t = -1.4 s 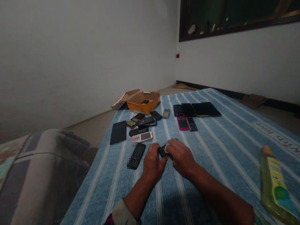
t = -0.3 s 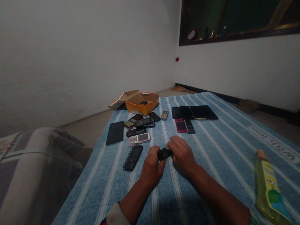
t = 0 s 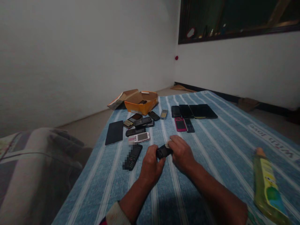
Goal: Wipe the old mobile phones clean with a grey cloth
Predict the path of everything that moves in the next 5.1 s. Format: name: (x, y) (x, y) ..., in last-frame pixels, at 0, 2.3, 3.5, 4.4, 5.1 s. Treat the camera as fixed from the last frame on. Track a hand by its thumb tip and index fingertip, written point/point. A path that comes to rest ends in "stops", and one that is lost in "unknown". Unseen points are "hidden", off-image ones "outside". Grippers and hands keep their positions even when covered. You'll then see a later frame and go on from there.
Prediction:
small grey cloth: (167, 145) (176, 157) (163, 154) (163, 146) (166, 145)
left hand: (161, 157)/(160, 151) (167, 162)/(162, 159) (163, 157)/(162, 154) (161, 152)/(163, 157) (160, 151)/(162, 154)
right hand: (172, 147)/(166, 149) (179, 161)/(172, 159) (168, 151)/(165, 154) (165, 148)/(161, 149) (170, 146)/(166, 149)

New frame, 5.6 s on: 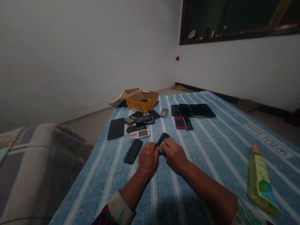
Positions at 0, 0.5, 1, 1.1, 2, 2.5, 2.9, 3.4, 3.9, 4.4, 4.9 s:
black keypad mobile phone: (162, 141) (159, 143) (159, 145) (159, 144) (161, 145) (164, 150) (165, 149) (166, 150) (166, 144) (165, 143) (163, 145)
small grey cloth: (162, 148) (161, 142) (162, 142) (160, 146) (162, 135) (165, 139) (167, 143) (167, 143) (171, 135) (171, 133) (165, 139)
left hand: (157, 147)/(159, 148) (158, 151)/(159, 145) (162, 154)/(160, 145) (162, 152)/(159, 145) (163, 152)/(160, 145) (167, 153)/(164, 149) (169, 154)/(166, 148) (166, 148)/(167, 148) (162, 145)/(163, 150) (158, 145)/(160, 149) (156, 147)/(159, 146)
right hand: (164, 147)/(161, 150) (162, 145)/(160, 148) (164, 143)/(161, 145) (163, 149)/(159, 150) (163, 139)/(163, 141) (167, 143)/(166, 145) (171, 143)/(169, 146) (169, 145)/(167, 147) (175, 133)/(170, 136) (173, 134)/(167, 134) (168, 138)/(164, 141)

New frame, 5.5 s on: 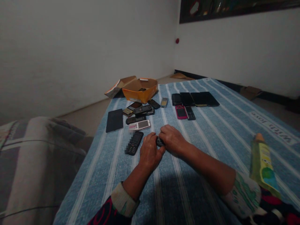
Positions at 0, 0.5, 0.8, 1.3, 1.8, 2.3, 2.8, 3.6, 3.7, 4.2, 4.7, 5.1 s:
black keypad mobile phone: (160, 142) (160, 142) (163, 135) (162, 136) (162, 135) (162, 139) (162, 137) (161, 138) (160, 138) (160, 138) (157, 139) (160, 138)
small grey cloth: (163, 135) (160, 140) (159, 143) (161, 141) (159, 142) (164, 133) (159, 141) (167, 130) (166, 130) (162, 132) (159, 133) (164, 131)
left hand: (162, 145)/(160, 138) (162, 146)/(160, 139) (161, 147)/(160, 140) (162, 148)/(160, 140) (162, 147)/(160, 140) (163, 148)/(160, 140) (162, 148)/(159, 140) (157, 148)/(157, 137) (156, 148)/(157, 137) (154, 146)/(160, 135) (153, 145)/(153, 132) (153, 145)/(153, 131)
right hand: (160, 138)/(161, 140) (161, 139)/(160, 140) (162, 144)/(160, 146) (164, 143)/(161, 145) (161, 142)/(157, 143) (168, 137)/(162, 138) (162, 142)/(157, 144) (173, 129)/(165, 128) (171, 130)/(163, 129) (165, 133)/(160, 134) (163, 135)/(158, 137) (166, 131)/(162, 136)

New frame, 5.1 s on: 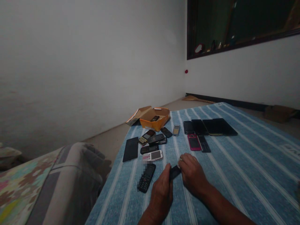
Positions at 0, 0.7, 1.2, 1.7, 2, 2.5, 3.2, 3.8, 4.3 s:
black keypad mobile phone: (175, 172) (176, 168) (179, 164) (183, 159) (182, 158) (179, 165) (174, 161) (172, 163) (168, 169)
small grey cloth: (180, 164) (185, 162) (185, 162) (187, 155) (186, 154) (179, 157) (179, 159) (176, 162) (171, 167)
left hand: (169, 180)/(168, 165) (168, 180)/(171, 167) (179, 171)/(175, 165) (181, 162)/(181, 157) (184, 160)/(184, 155) (182, 161)/(182, 161) (174, 162)/(172, 151) (170, 167)/(171, 155) (166, 170)/(170, 164)
right hand: (181, 165)/(178, 169) (190, 161)/(184, 163) (190, 162)/(183, 162) (192, 155)/(185, 153) (192, 155)/(182, 153) (180, 159)/(177, 160) (183, 159)/(175, 160) (180, 162)/(173, 164) (174, 166)/(167, 169)

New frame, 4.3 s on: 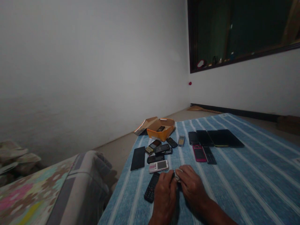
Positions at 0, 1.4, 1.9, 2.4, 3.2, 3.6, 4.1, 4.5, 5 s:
black keypad mobile phone: (174, 178) (172, 182) (174, 182) (177, 181) (178, 177) (178, 181) (178, 177) (178, 182) (176, 184)
small grey cloth: (177, 176) (176, 180) (178, 179) (183, 172) (175, 183) (181, 170) (176, 182) stops
left hand: (173, 178)/(177, 173) (169, 186)/(171, 181) (170, 186)/(172, 182) (173, 189)/(174, 183) (173, 190)/(177, 189) (172, 191)/(176, 187) (174, 187)/(178, 188) stops
right hand: (181, 175)/(174, 177) (179, 179)/(172, 181) (181, 177)/(176, 181) (188, 172)/(182, 174) (177, 183)/(174, 188) (184, 173)/(180, 176) (180, 181)/(175, 184) (184, 177)/(179, 180) (181, 179)/(178, 185)

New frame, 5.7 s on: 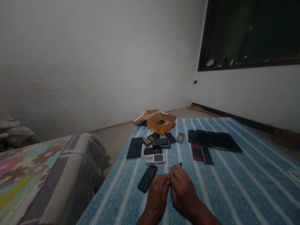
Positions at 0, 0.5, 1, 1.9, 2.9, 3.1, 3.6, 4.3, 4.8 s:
black keypad mobile phone: (174, 171) (171, 177) (173, 175) (174, 174) (176, 170) (173, 175) (175, 170) stops
small grey cloth: (170, 174) (170, 177) (178, 168) (180, 165) (171, 174) (176, 168) (171, 174) (185, 169) (185, 168)
right hand: (175, 182)/(167, 177) (176, 179)/(169, 176) (181, 171)/(173, 170) (181, 169)/(176, 173) (173, 176)/(169, 181) (179, 170)/(175, 175) (174, 176)/(169, 180) (190, 167)/(181, 162) (189, 167)/(180, 162)

